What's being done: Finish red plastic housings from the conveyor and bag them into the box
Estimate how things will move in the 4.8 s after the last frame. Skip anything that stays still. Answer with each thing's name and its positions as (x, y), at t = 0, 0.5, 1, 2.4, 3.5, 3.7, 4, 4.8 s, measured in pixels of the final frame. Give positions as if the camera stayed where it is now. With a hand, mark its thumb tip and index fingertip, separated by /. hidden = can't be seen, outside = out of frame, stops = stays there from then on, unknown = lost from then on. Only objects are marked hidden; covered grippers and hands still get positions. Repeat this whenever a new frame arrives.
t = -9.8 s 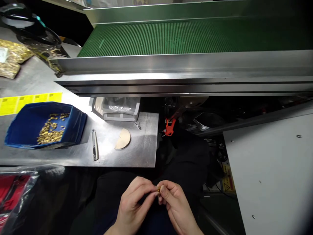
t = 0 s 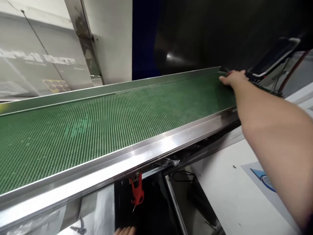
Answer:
red and black plastic housing: (230, 73) (235, 154) hidden hidden hidden hidden hidden hidden
right hand: (216, 73)/(231, 77) (283, 147)/(262, 83) unknown

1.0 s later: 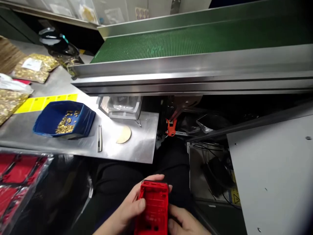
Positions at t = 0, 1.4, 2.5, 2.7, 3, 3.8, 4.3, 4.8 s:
red and black plastic housing: (153, 209) outside outside outside outside outside outside outside
left hand: (143, 206)/(160, 179) outside outside outside outside outside outside outside

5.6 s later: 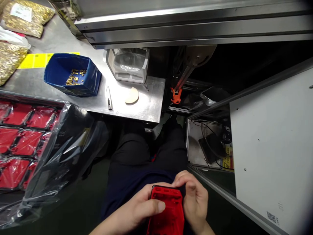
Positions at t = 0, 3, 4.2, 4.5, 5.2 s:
red and black plastic housing: (166, 211) (180, 150) (174, 161) (172, 160) (160, 163)
left hand: (168, 207)/(176, 198) (185, 151)/(188, 147) (175, 160)/(179, 160) (172, 160)/(178, 159) (146, 167)/(170, 149)
right hand: (194, 185)/(178, 188) (207, 145)/(207, 149) (184, 142)/(176, 149) (188, 143)/(175, 145) (152, 98)/(150, 98)

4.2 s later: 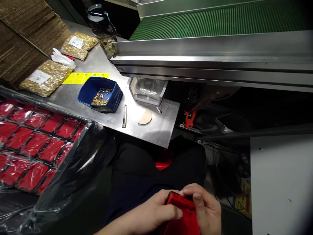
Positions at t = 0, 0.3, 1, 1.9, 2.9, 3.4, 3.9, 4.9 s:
red and black plastic housing: (182, 217) (180, 215) (166, 222) (176, 217) (164, 214) (171, 208) (178, 209) (176, 216)
metal nail clipper: (159, 110) (159, 110) (159, 110) (159, 110) (166, 114) (203, 180) (182, 196) (180, 198)
left hand: (183, 219)/(188, 217) (180, 217)/(187, 215) (152, 232)/(179, 199) (172, 229)/(181, 188) (161, 227)/(172, 186) (176, 218)/(175, 181) (190, 221)/(184, 181) outside/(183, 182)
right hand: (196, 192)/(185, 196) (200, 197)/(184, 191) (167, 124)/(164, 123) (175, 133)/(169, 132) (165, 115)/(164, 114) (201, 181)/(197, 175) (185, 205)/(182, 196) (186, 207)/(180, 195)

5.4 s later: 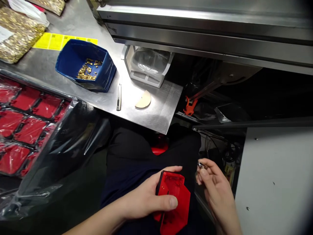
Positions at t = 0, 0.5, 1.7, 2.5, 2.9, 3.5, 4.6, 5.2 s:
red and black plastic housing: (173, 201) (175, 202) (175, 207) (174, 203) (174, 204) (175, 206) (173, 207) (173, 208)
metal nail clipper: (202, 166) (178, 182) (176, 188) (179, 182) (177, 183) (178, 185) (178, 188) (175, 190)
left hand: (179, 207)/(180, 171) (180, 205)/(185, 173) (185, 214)/(187, 181) (181, 216)/(181, 174) (184, 222)/(183, 175) (186, 224)/(184, 177) (184, 231)/(183, 178) (184, 229)/(182, 178)
right hand: (199, 174)/(198, 167) (182, 191)/(177, 184) (188, 196)/(180, 189) (180, 191)/(177, 182) (179, 189)/(176, 183) (181, 192)/(179, 184) (180, 195)/(180, 188) (177, 196)/(176, 189)

